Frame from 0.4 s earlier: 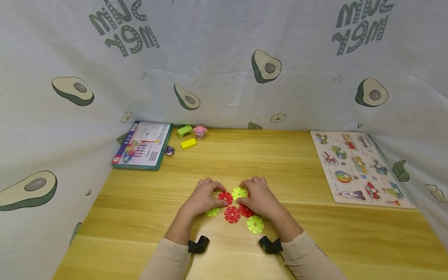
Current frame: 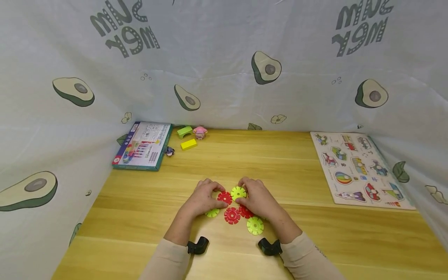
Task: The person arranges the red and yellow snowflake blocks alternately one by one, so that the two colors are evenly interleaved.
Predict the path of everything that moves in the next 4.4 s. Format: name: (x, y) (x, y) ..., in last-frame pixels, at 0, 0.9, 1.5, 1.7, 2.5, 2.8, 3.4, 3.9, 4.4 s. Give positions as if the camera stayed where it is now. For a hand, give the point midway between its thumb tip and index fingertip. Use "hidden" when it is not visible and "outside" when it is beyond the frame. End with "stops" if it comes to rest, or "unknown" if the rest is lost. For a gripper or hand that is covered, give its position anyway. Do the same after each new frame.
red snowflake block: (225, 198) (215, 175) (202, 160) (200, 160) stops
yellow snowflake block: (239, 193) (242, 182) (226, 168) (218, 163) (213, 159) stops
left hand: (234, 200) (223, 172) (207, 158) (205, 157) (206, 159) (206, 159) (219, 161) stops
right hand: (244, 196) (250, 181) (234, 167) (225, 161) (221, 159) (220, 159) (230, 168) (240, 207) (239, 218)

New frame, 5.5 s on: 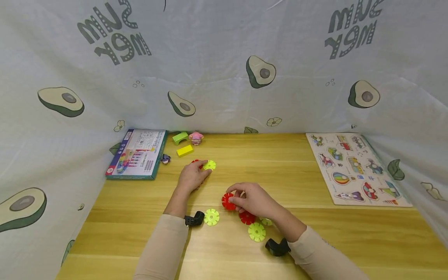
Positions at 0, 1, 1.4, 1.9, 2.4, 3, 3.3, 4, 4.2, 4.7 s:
red snowflake block: (230, 201) (223, 166) stops
yellow snowflake block: (211, 217) (211, 217) (211, 217) (211, 217) (211, 217) (212, 217) (212, 217) (212, 220) (214, 220) (231, 202)
left hand: (217, 166) (217, 166) (217, 166) (220, 169) (232, 167) stops
right hand: (235, 199) (232, 165) (232, 165) (234, 177) (225, 205) (216, 218) (217, 218) (219, 222) (219, 219) (237, 201)

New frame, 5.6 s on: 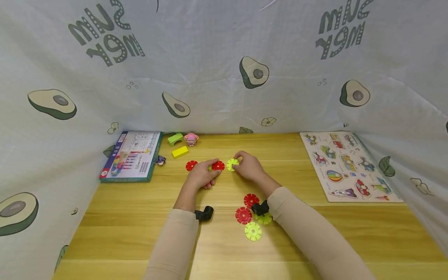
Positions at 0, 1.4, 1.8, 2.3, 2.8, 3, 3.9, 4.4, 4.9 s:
red snowflake block: (244, 215) (244, 215) (244, 215) (245, 215) (245, 216) (245, 215) (243, 213) (248, 190) (249, 169)
left hand: (228, 166) (229, 167) (243, 169) stops
right hand: (242, 163) (247, 171) (251, 193) (253, 215) (252, 217) (251, 217) (250, 212) (255, 189) (257, 167)

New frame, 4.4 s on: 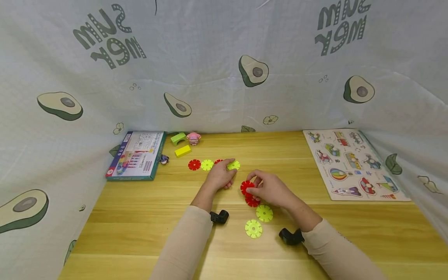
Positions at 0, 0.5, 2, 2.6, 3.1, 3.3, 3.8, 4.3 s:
red snowflake block: (248, 188) (250, 167) (247, 165) stops
left hand: (245, 165) (245, 165) (250, 167) (259, 165) stops
right hand: (255, 188) (259, 166) (264, 176) (265, 216) (261, 232) (260, 232) (261, 234) (264, 230)

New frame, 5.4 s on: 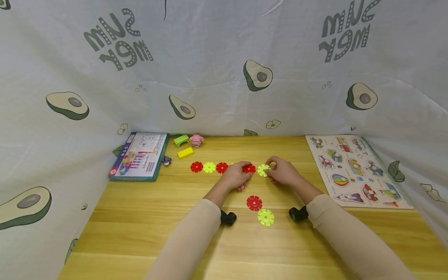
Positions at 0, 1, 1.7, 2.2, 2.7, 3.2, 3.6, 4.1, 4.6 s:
red snowflake block: (254, 203) (254, 203) (255, 203) (255, 203) (257, 204) (277, 182) (280, 170) (275, 170) (276, 170)
left hand: (261, 169) (263, 171) (275, 171) stops
right hand: (274, 169) (275, 179) (264, 204) (263, 205) (266, 204) (287, 180) (292, 169) (288, 169) (288, 177)

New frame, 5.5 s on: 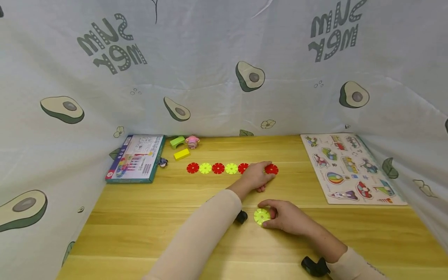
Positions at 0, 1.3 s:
yellow snowflake block: (262, 216) (286, 183)
right hand: (269, 217) (295, 181)

